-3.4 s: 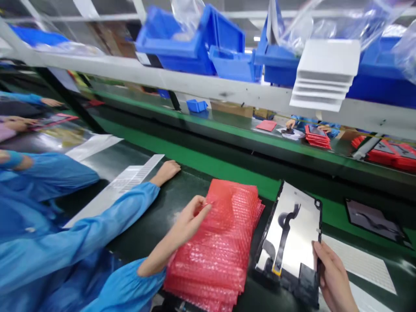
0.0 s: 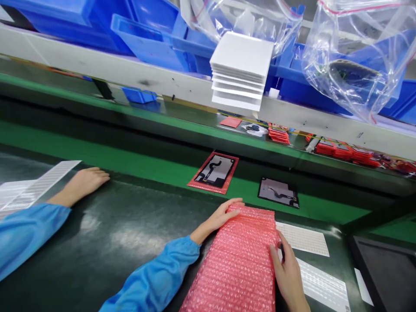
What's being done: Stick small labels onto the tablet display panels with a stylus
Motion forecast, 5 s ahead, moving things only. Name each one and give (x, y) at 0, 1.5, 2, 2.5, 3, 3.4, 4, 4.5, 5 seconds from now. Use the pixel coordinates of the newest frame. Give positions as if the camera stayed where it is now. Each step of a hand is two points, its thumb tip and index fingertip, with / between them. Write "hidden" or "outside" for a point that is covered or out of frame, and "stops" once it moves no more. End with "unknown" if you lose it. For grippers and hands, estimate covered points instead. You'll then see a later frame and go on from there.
tablet display panel with flex cable: (279, 192) (263, 182) (237, 261) (234, 275) (237, 251) stops
stack of red bubble wrap sleeves: (237, 264) (267, 293) stops
black tweezer-like stylus: hidden (303, 254) (324, 262) (295, 225) (310, 230) (310, 231) (295, 232) (295, 230) (299, 230)
left hand: (240, 212)/(243, 203) (255, 168)/(254, 167) (247, 204)/(247, 204) (268, 248)/(272, 241) (282, 292)/(278, 253) (283, 293)/(279, 254) (283, 294)/(278, 256) (283, 295)/(277, 257) (287, 297)/(281, 258)
right hand: (273, 247)/(277, 233) (303, 240)/(298, 234) (334, 248)/(321, 256) (294, 222)/(290, 223) (306, 226)/(302, 229) (306, 226)/(303, 230) (290, 229)/(288, 233) (290, 228)/(288, 232) (296, 226)/(294, 230)

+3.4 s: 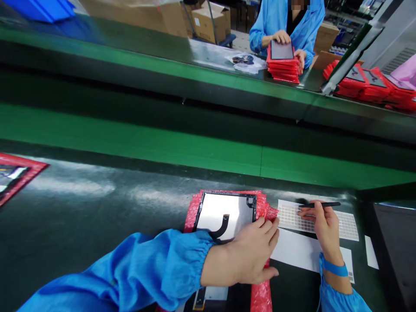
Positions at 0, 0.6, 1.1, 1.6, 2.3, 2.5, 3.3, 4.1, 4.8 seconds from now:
black tweezer-like stylus: (320, 205) (300, 206) (300, 204) (306, 206) (280, 226) (279, 225) (278, 224) (231, 220) (219, 212)
left hand: (281, 275)/(278, 230) (281, 276)/(277, 232) (280, 276)/(276, 232) (285, 290)/(281, 241) (252, 285)/(255, 247) (251, 285)/(255, 244) (250, 285)/(255, 244) (228, 294)/(233, 240) (229, 272)/(228, 246)
right hand: (316, 201)/(310, 202) (294, 205)/(291, 205) (294, 203)/(291, 204) (303, 204)/(299, 204) (274, 223)/(270, 226) (272, 222)/(269, 224) (272, 222)/(269, 223) (215, 214)/(224, 221) (203, 209)/(215, 214)

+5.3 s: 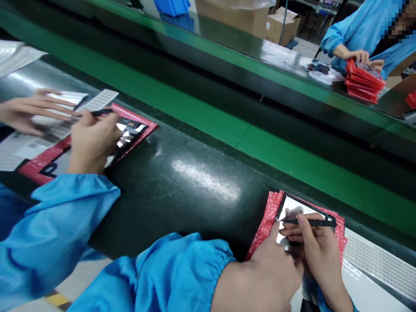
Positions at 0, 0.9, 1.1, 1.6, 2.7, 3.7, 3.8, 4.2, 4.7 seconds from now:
black tweezer-like stylus: (309, 223) (357, 244) (415, 288) outside outside outside stops
left hand: (279, 259)/(281, 236) outside/(303, 255) outside/(300, 252) outside/(304, 251) outside outside stops
right hand: (298, 213)/(295, 221) (351, 232)/(340, 235) (408, 274)/(392, 273) outside outside outside outside outside outside

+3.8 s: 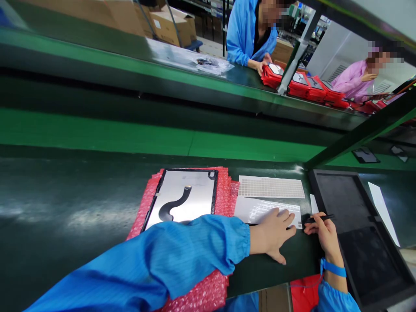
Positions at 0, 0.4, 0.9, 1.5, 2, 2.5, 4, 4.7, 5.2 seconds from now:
black tweezer-like stylus: (319, 218) (319, 218) (319, 218) (317, 212) (239, 189) (238, 190) (238, 191) (248, 190) (248, 188)
left hand: (287, 266)/(295, 227) (287, 266)/(295, 227) (287, 265)/(295, 227) (287, 280)/(287, 237) (215, 244)/(212, 233) (214, 233)/(217, 208) (213, 233)/(215, 204) (140, 212)/(140, 222) (138, 213)/(134, 225)
right hand: (312, 213)/(312, 218) (312, 213)/(313, 217) (312, 213)/(312, 218) (314, 205)/(309, 211) (228, 183)/(229, 192) (226, 182)/(228, 191) (226, 184)/(228, 192) (239, 185)/(238, 190) (238, 186)/(238, 188)

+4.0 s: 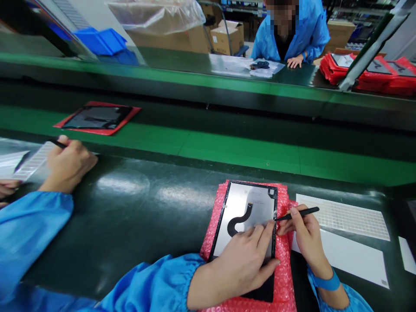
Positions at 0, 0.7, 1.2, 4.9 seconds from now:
black tweezer-like stylus: (298, 214) (310, 214) (311, 212) (345, 224)
left hand: (275, 261)/(274, 226) (214, 222)/(212, 229) (213, 224)/(210, 234) unknown
right hand: (291, 209)/(289, 216) (306, 212)/(301, 215) (306, 214)/(301, 212) unknown

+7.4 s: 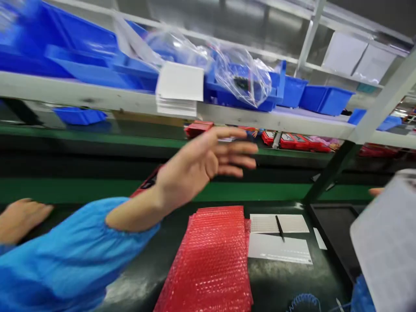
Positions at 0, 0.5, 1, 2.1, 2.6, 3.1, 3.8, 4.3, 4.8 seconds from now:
tablet display panel with flex cable: hidden (384, 279) (384, 279) (384, 279) (399, 284) (397, 287) (272, 258) (209, 251) hidden
black tweezer-like stylus: (280, 228) (280, 228) (280, 228) (280, 228) (280, 228) (280, 228) (280, 228) (278, 223) (339, 258)
label sheet with dark grid: (247, 191) (270, 246) (277, 242) (288, 249) (285, 249) stops
left hand: (221, 132)/(249, 137) (265, 244)/(270, 236) (275, 245)/(284, 228) (279, 267)/(292, 247) (285, 274)/(298, 252) (285, 271)/(299, 252) (249, 286)/(245, 285) (196, 279)/(184, 263) unknown

